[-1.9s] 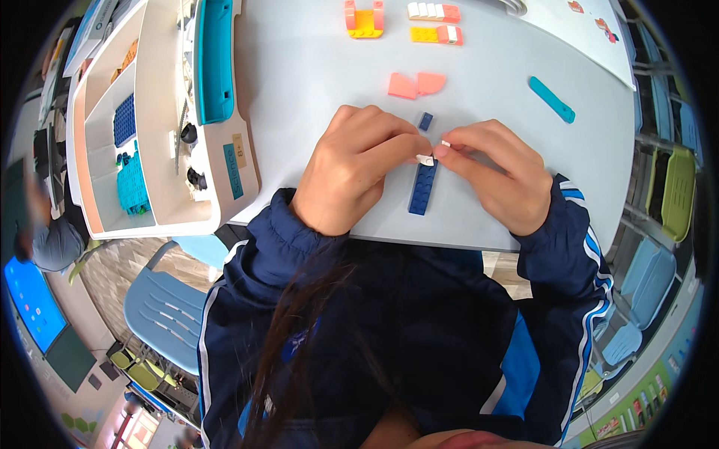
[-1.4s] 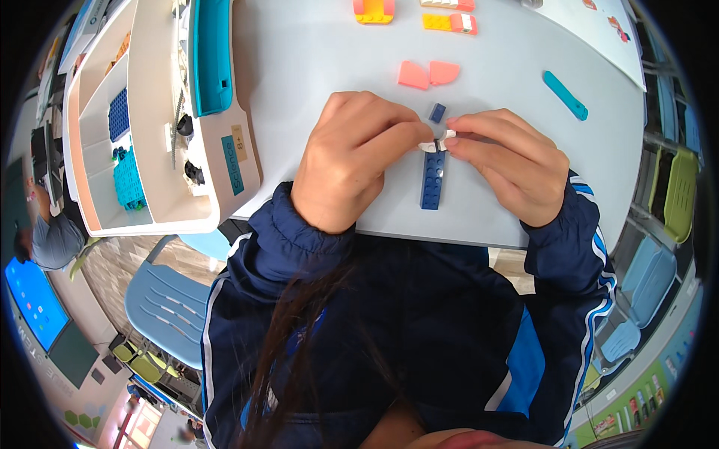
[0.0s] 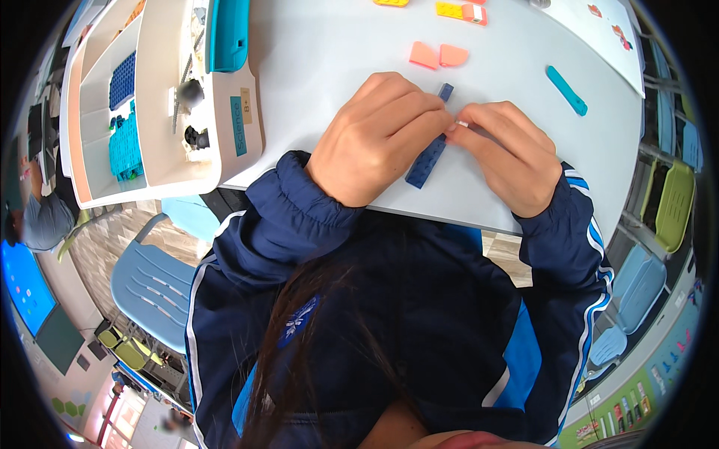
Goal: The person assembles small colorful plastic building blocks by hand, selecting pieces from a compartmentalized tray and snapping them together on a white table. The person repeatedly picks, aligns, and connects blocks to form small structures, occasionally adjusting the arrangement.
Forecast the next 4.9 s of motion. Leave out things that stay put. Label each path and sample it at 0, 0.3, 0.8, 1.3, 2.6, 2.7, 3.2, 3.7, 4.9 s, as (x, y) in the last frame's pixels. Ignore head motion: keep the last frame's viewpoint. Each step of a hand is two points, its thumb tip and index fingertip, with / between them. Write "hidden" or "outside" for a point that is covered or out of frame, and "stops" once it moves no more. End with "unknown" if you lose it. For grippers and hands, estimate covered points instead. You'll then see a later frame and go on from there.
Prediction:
small white curved brick: hidden hidden hidden hidden (455, 185) (455, 186) (453, 187) (433, 141) hidden
small white curved brick: (462, 125) (458, 135) (453, 133) (449, 133) (459, 143) (459, 143) (455, 145) (459, 141) (460, 150)
left hand: (414, 125)/(444, 114) (428, 146)/(446, 128) (425, 134)/(445, 124) (422, 130)/(440, 122) (411, 184)/(451, 170) (410, 184)/(451, 169) (413, 181)/(450, 168) (386, 141)/(424, 125) (433, 163)/(445, 154)
right hand: (465, 137)/(461, 128) (471, 134)/(471, 126) (485, 129)/(470, 125) (477, 126)/(466, 118) (483, 131)/(467, 129) (484, 131)/(467, 130) (480, 129)/(463, 129) (476, 136)/(462, 124) (476, 140)/(472, 137)

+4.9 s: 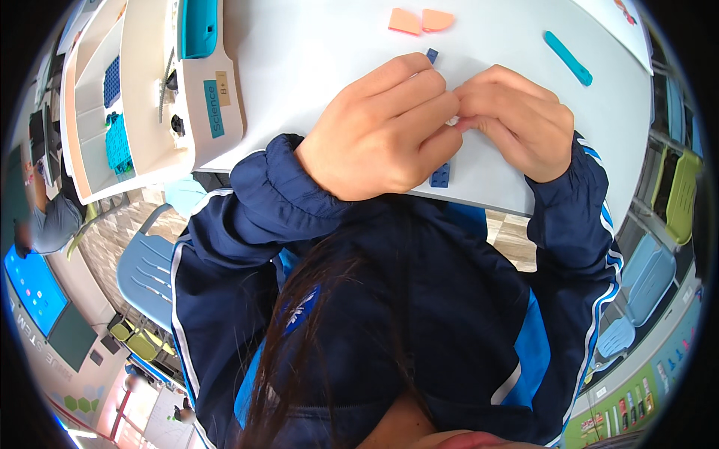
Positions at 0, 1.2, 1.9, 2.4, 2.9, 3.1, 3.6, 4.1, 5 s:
long dark blue brick assembly: (440, 175) (422, 131) (398, 113) (395, 107) (368, 117) (368, 116) (381, 99) (386, 70) (413, 76)
small white curved brick: hidden hidden (421, 90) (418, 89) (423, 89) (425, 88) (436, 100) (436, 94) (422, 129)
small white curved brick: (452, 120) (430, 101) (430, 108) (425, 108) (427, 115) (428, 119) (430, 126) (417, 113) hidden
small dark blue brick: (431, 55) (431, 55) (431, 55) (429, 60) (418, 100) (410, 99) (422, 108) (420, 96) (403, 119)
pink quarter-round brick: (437, 20) (437, 20) (437, 20) (437, 20) (437, 20) (437, 20) (437, 20) (442, 31) (424, 108)
left hand: (424, 135)/(434, 124) (411, 146)/(422, 117) (397, 132)/(397, 99) (389, 127)/(387, 97) (394, 127)/(394, 97) (394, 127)/(396, 98) (380, 124)/(402, 93) (410, 132)/(411, 91) (402, 135)/(405, 102)
right hand: (470, 110)/(463, 105) (444, 117)/(457, 121) (445, 78)/(451, 44) (445, 88)/(446, 57) (443, 127)/(429, 89) (437, 123)/(421, 85) (459, 97)/(445, 59) (456, 41)/(451, 16) (441, 120)/(437, 105)

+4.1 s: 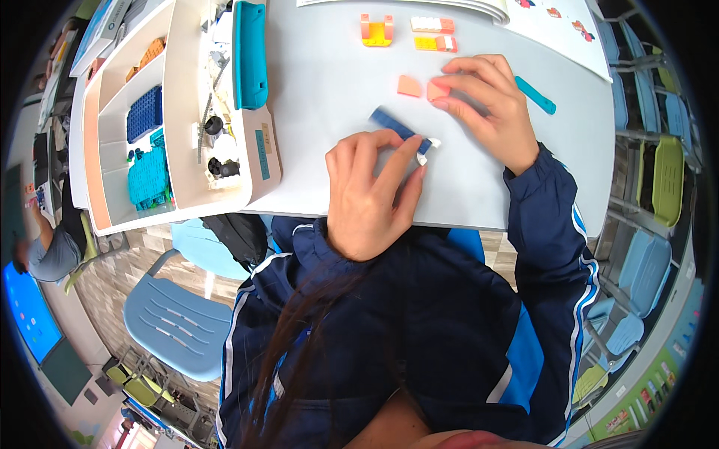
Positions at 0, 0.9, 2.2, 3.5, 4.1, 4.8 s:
long dark blue brick assembly: (395, 126) (416, 129) (431, 132) (444, 177) (443, 182) (442, 193)
small white curved brick: (435, 143) (426, 171) (436, 175) hidden hidden hidden
small white curved brick: (421, 159) hidden hidden (431, 140) (433, 141) (430, 151)
small dark blue brick: (425, 146) (412, 166) (432, 167) (431, 153) (434, 154) (427, 166)
pink quarter-round brick: (437, 91) (429, 156) (432, 158) (426, 167) (425, 170) (421, 179)
pink quarter-round brick: (409, 85) (409, 85) (409, 85) (442, 116) (438, 160) (439, 168)
left hand: (415, 175)/(416, 142) (409, 178)/(412, 151) (410, 179)/(419, 159) (421, 175)/(420, 149) (421, 175)/(421, 149) (421, 184)/(425, 157)
right hand: (447, 97)/(442, 76) (440, 163)/(437, 151) (446, 164)/(444, 155) (452, 126)/(447, 107) (455, 158)/(449, 151) (448, 169)/(437, 156)

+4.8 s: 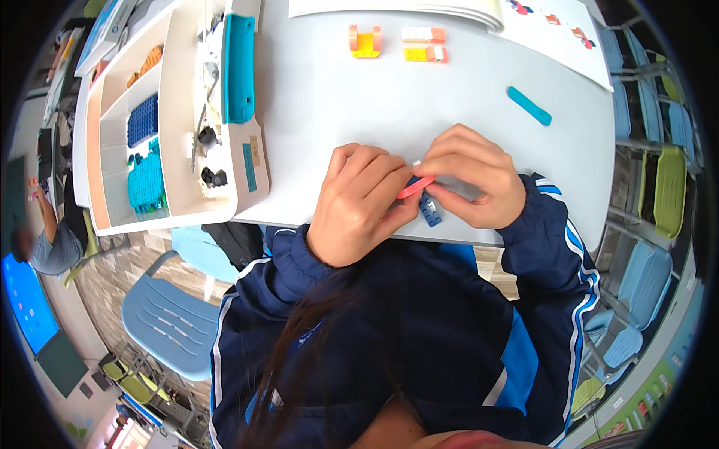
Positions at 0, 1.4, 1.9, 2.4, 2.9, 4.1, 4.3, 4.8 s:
long dark blue brick assembly: (428, 207) (435, 157) (454, 118) stops
small white curved brick: hidden (404, 159) (439, 148) (437, 147) (440, 145) hidden hidden (443, 147)
small white curved brick: (417, 164) (405, 142) (424, 134) stops
small dark blue brick: (413, 180) hidden (435, 136) (434, 135) hidden hidden hidden hidden
pink quarter-round brick: (407, 192) (415, 162) (449, 140) (447, 139) (449, 137) stops
pink quarter-round brick: (425, 182) (418, 142) (432, 124) stops
left hand: (408, 197)/(411, 170) (424, 175)/(402, 150) (419, 174)/(419, 148) (418, 175)/(417, 139) (414, 171)/(435, 131) (406, 167)/(438, 135) (405, 167)/(440, 132) (420, 166)/(443, 131)
right hand: (435, 182)/(423, 169) (437, 178)/(432, 158) (480, 109)/(466, 86) (462, 125)/(445, 106) (459, 127)/(446, 107) stops

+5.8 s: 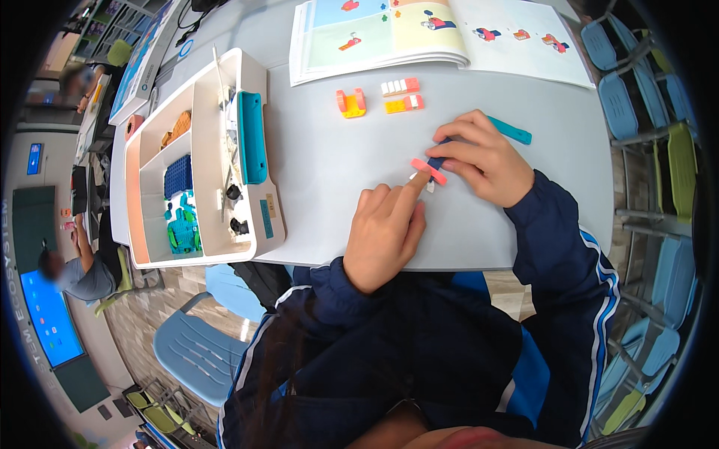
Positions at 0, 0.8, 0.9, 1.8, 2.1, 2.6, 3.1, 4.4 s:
long dark blue brick assembly: (436, 161) (432, 162) (431, 161) (447, 163) (451, 160) (458, 159) (447, 169) (427, 170)
small white curved brick: (430, 187) (422, 184) (421, 183) (433, 184) (434, 178) (437, 182) (423, 188) (401, 193)
small white curved brick: (412, 176) (408, 174) (408, 171) (421, 173) (424, 164) (425, 166) (412, 169) (394, 176)
small dark blue brick: hidden (418, 174) (417, 172) (431, 175) (434, 167) (440, 168) (425, 174) (404, 181)
pink quarter-round brick: (438, 177) (430, 177) (431, 175) (442, 178) (444, 173) (450, 176) (436, 183) (415, 189)
pink quarter-round brick: (420, 165) (415, 164) (415, 161) (428, 163) (434, 155) (435, 155) (424, 161) (406, 168)
yellow and pink U-shaped brick assembly: (352, 104) (352, 104) (349, 101) (392, 181) (417, 182) (411, 175) (410, 182) (423, 183)
left hand: (417, 209)/(429, 172) (342, 127)/(333, 104) (345, 126)/(338, 102) (390, 202)/(386, 188) (413, 203)/(414, 185) (407, 197)/(410, 176) (411, 198)/(398, 171) (411, 197)/(393, 153)
right hand: (450, 166)/(434, 153) (444, 164)/(431, 154) (443, 163)/(431, 153) (452, 171)/(444, 155) (456, 168)/(450, 151) (460, 169)/(453, 151) (452, 178)/(441, 159) (459, 175)/(430, 176)

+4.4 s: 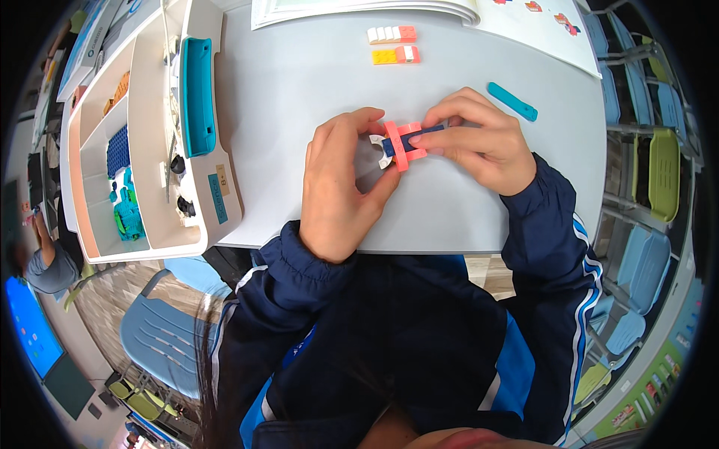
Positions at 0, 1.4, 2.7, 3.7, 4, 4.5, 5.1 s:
long dark blue brick assembly: (418, 136) (415, 130) (419, 130) (455, 143) (466, 141) (463, 147) (460, 138)
small white curved brick: (384, 162) (383, 159) (384, 157) (396, 144) (414, 135) (409, 127) (411, 115)
small white curved brick: (376, 140) (373, 139) (374, 139) (387, 128) (400, 121) (398, 115) (400, 104)
small dark blue brick: (389, 147) (384, 145) hidden (402, 124) (419, 116) (417, 111) (418, 99)
pink quarter-round brick: (401, 158) (398, 155) (398, 155) (419, 143) (438, 139) (432, 132) (433, 120)
pink quarter-round brick: (392, 132) (388, 131) (388, 131) (411, 118) (430, 113) (429, 110) (431, 98)
yellow and pink U-shaped brick assembly: (411, 150) (409, 141) (409, 143) (430, 154) (442, 151) (435, 150) (416, 144)
left hand: (394, 165)/(378, 113) (386, 165)/(382, 118) (389, 167)/(384, 106) (423, 170)/(355, 97) (437, 176)/(370, 98) (434, 172)/(382, 102) (415, 166)/(380, 121)
right hand: (451, 144)/(420, 143) (451, 141)/(418, 136) (451, 141)/(422, 134) (449, 160)/(431, 132) (453, 154)/(445, 128) (447, 156)/(443, 128) (450, 146)/(452, 125)

